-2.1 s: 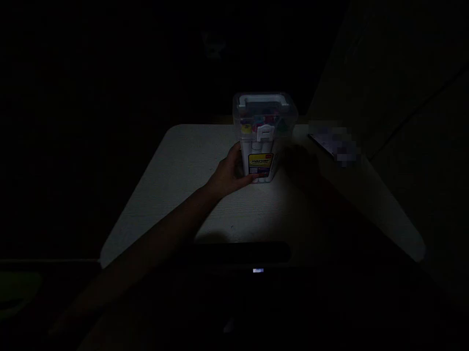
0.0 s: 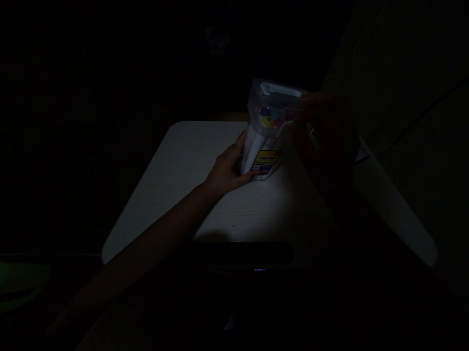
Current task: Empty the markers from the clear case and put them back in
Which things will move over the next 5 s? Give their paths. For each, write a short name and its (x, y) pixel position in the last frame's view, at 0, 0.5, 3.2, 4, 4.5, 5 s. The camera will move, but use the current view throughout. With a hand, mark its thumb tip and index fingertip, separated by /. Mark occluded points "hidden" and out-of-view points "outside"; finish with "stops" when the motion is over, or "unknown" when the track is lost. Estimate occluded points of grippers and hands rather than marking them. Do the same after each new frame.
clear plastic marker case: (270, 134) (271, 133) (272, 142) (264, 141) (259, 143) (259, 142)
left hand: (258, 179)/(249, 130) (259, 177)/(252, 132) (263, 185)/(261, 144) (257, 171)/(248, 135) (253, 165)/(240, 138) (252, 164)/(239, 138)

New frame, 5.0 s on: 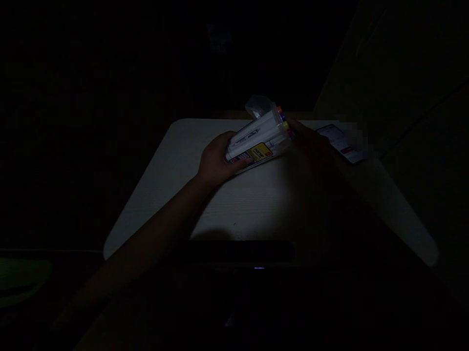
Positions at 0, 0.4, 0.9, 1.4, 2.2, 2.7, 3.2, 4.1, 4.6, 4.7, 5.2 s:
clear plastic marker case: (259, 140) (259, 141) (261, 143) (259, 148) (257, 153) (258, 154) (257, 154) (254, 151) (256, 151) (257, 153) (258, 155)
left hand: (253, 162)/(240, 136) (254, 163)/(241, 136) (255, 164)/(242, 137) (252, 167)/(241, 138) (235, 143)/(237, 142) (234, 144)/(237, 142) (235, 144)/(237, 142) (230, 142)/(232, 140) (232, 142)/(234, 141) stops

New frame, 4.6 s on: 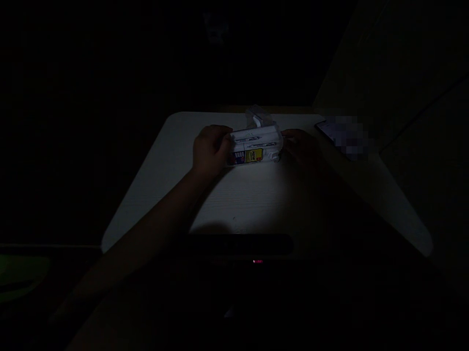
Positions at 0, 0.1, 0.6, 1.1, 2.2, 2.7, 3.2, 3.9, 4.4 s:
bunch of white markers: hidden hidden (263, 145) (270, 145) (304, 140) (296, 155) (293, 149) (297, 133) (295, 129)
left hand: (231, 135)/(232, 135) (232, 136)/(234, 135) (233, 137)/(235, 136) (233, 138)/(235, 136) (222, 133)/(225, 131) (221, 134)/(226, 131) (221, 135)/(226, 132) (224, 135)/(228, 133) (227, 138)/(233, 135)
right hand: (279, 138)/(279, 139) (278, 137)/(281, 141) (281, 141)/(284, 150) (294, 133)/(291, 138) (334, 123)/(322, 134) (315, 130)/(315, 132) (284, 155)/(279, 147) (300, 147)/(291, 142) (277, 141)/(268, 133)

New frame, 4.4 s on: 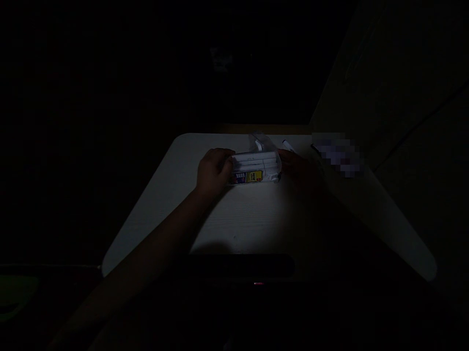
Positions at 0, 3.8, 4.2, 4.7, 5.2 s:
bunch of white markers: hidden (298, 149) (287, 159) (281, 165) (288, 156)
right hand: (277, 162)/(268, 154) (318, 148)/(319, 150) (301, 162)/(303, 164) (274, 177)/(273, 164) (291, 171)/(287, 157)

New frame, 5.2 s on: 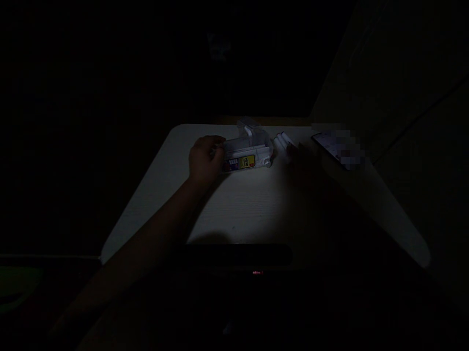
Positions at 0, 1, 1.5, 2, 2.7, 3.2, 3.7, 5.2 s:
bunch of white markers: (287, 147) (306, 144) (304, 142) (303, 142) (302, 141) (307, 145) stops
bunch of white markers: hidden hidden hidden hidden hidden hidden (255, 152) (267, 151)
right hand: (290, 162)/(286, 149) (301, 153)/(319, 143) (297, 155)/(314, 143) (297, 152)/(308, 139) (291, 159)/(294, 146) (275, 158)/(264, 148) (276, 158)/(267, 153) (278, 162)/(271, 153)

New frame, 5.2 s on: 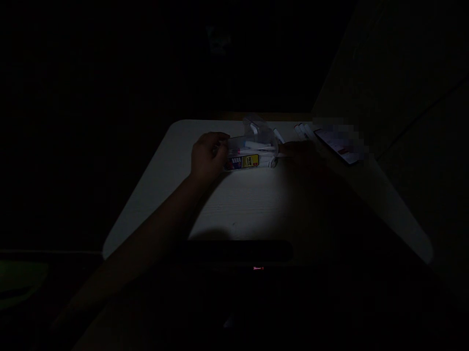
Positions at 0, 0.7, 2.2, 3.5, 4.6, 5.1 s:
bunch of white markers: (268, 147) (274, 150) (284, 147) (293, 141) stops
right hand: (280, 158)/(272, 149) (286, 161)/(282, 150) (278, 160)/(279, 150) (296, 156)/(288, 151) (276, 161)/(264, 158) (273, 162)/(267, 151)

